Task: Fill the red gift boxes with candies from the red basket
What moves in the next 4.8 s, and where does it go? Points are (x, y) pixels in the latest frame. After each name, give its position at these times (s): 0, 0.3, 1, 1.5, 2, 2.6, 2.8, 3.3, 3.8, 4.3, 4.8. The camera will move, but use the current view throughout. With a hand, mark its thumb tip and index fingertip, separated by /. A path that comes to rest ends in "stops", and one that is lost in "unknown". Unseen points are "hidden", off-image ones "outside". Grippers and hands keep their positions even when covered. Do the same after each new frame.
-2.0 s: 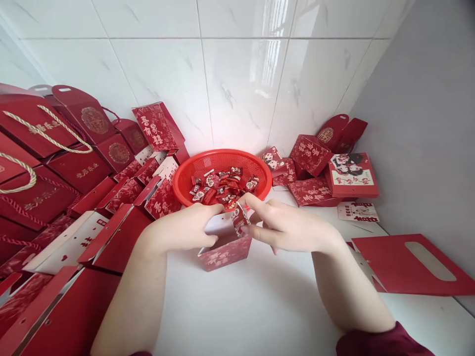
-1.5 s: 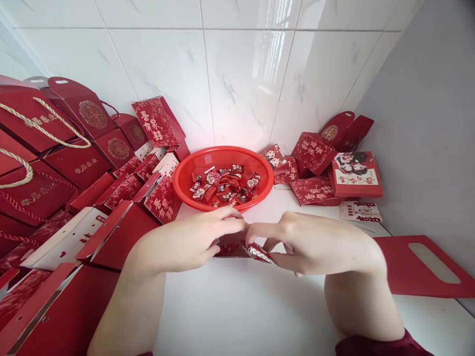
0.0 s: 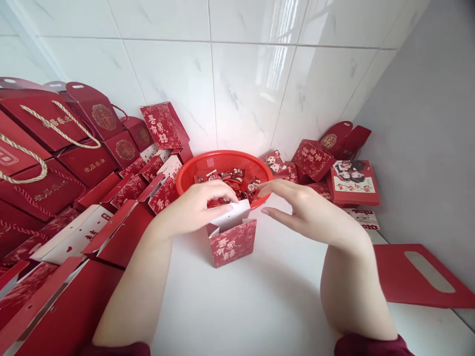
red, white and gold wrapped candy: hidden hidden hidden hidden hidden (253, 190) (250, 198) (253, 205) (252, 206) (251, 207) (247, 208)
left hand: (232, 206)/(238, 206) (204, 162)/(205, 161) (232, 180)/(228, 179) (221, 207)/(226, 202) (229, 196)/(219, 194) (256, 195)/(247, 215) (247, 198)/(237, 223) (252, 210)/(247, 231) (250, 211)/(233, 228) (248, 210)/(229, 227) (244, 205)/(249, 225)
right hand: (268, 208)/(257, 199) (279, 205)/(272, 201) (288, 202)/(282, 196) (286, 201)/(280, 196) (287, 204)/(282, 197) (265, 191)/(258, 206) (259, 201)/(255, 214) (253, 211)/(258, 225) (249, 212)/(265, 225) (249, 210)/(258, 224) (250, 207)/(251, 228)

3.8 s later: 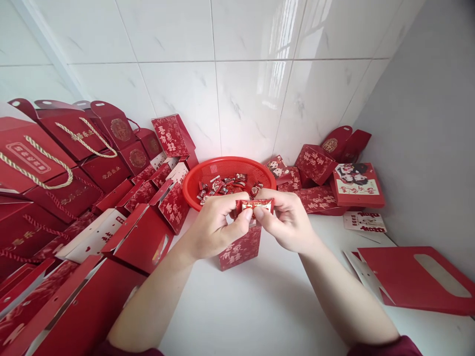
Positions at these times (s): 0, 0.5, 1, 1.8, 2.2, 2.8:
left hand: (254, 210)/(239, 225) (251, 209)/(235, 225) (248, 203)/(253, 223) (245, 210)/(234, 233) (238, 198)/(234, 224) (237, 199)/(233, 222)
right hand: (253, 211)/(267, 223) (252, 209)/(262, 222) (253, 205)/(255, 226) (250, 218)/(249, 203) (241, 218)/(245, 197) (246, 215)/(248, 203)

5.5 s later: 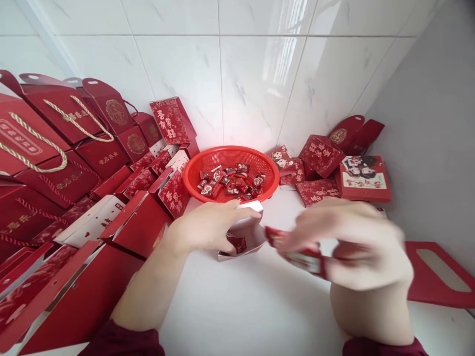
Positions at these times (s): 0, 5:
right hand: (292, 251)/(282, 251) (285, 175)/(286, 183)

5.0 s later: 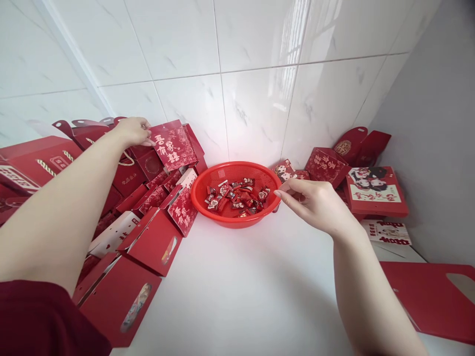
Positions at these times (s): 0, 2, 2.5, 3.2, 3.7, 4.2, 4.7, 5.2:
red gift box with cartoon wedding couple: (375, 190) (382, 187) (373, 177) (250, 277) (257, 265) (254, 252) (251, 256) (250, 255)
right hand: (280, 193)/(283, 201) (398, 190)/(425, 201) (380, 187)/(401, 197) (297, 218)/(293, 225) (285, 209)/(273, 224) (265, 235)/(256, 237) (260, 256)/(247, 238) (257, 220)/(252, 226)

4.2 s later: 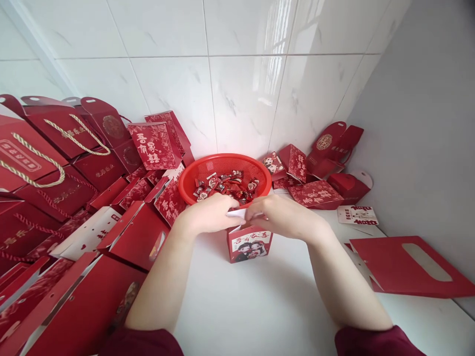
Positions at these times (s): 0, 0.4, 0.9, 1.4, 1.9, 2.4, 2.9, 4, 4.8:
red gift box with cartoon wedding couple: (249, 238) (247, 242) (246, 242) (245, 242) (244, 236) (244, 238) (232, 237) (235, 239) (226, 236)
left hand: (242, 220)/(231, 223) (240, 218)/(234, 221) (232, 223)/(229, 222) (243, 217)/(241, 221) (241, 210)/(234, 220) (242, 210)/(236, 220) (226, 214)/(222, 222) (226, 210)/(229, 215) (228, 216)/(239, 211)
right hand: (258, 222)/(249, 225) (254, 243)/(241, 227) (251, 208)/(246, 215) (247, 218)/(251, 224) (248, 212)/(257, 220) (252, 207)/(254, 217) (233, 215)/(234, 217) (242, 242)/(227, 216) (237, 185)/(235, 189)

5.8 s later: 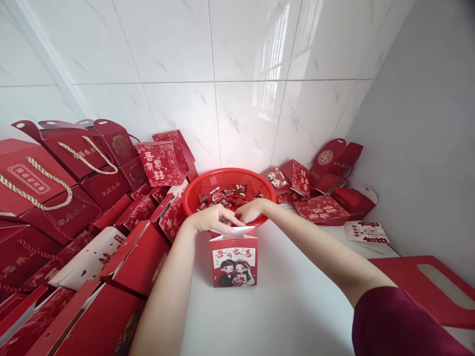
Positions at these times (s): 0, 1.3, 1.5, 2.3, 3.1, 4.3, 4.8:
red candy with round white label: hidden (241, 193) (239, 198) (240, 196) (246, 187) (252, 201) hidden
left hand: (235, 234)/(245, 228) (236, 199)/(230, 206) (236, 203)/(231, 210) (234, 199)/(228, 204) (240, 195)/(240, 193) (226, 231)/(234, 225) (224, 215)/(227, 210)
right hand: (241, 228)/(234, 226) (247, 194)/(250, 197) (244, 199)/(245, 204) (243, 197)/(247, 204) (251, 188)/(252, 194) (258, 196)/(260, 200) (250, 230)/(251, 238)

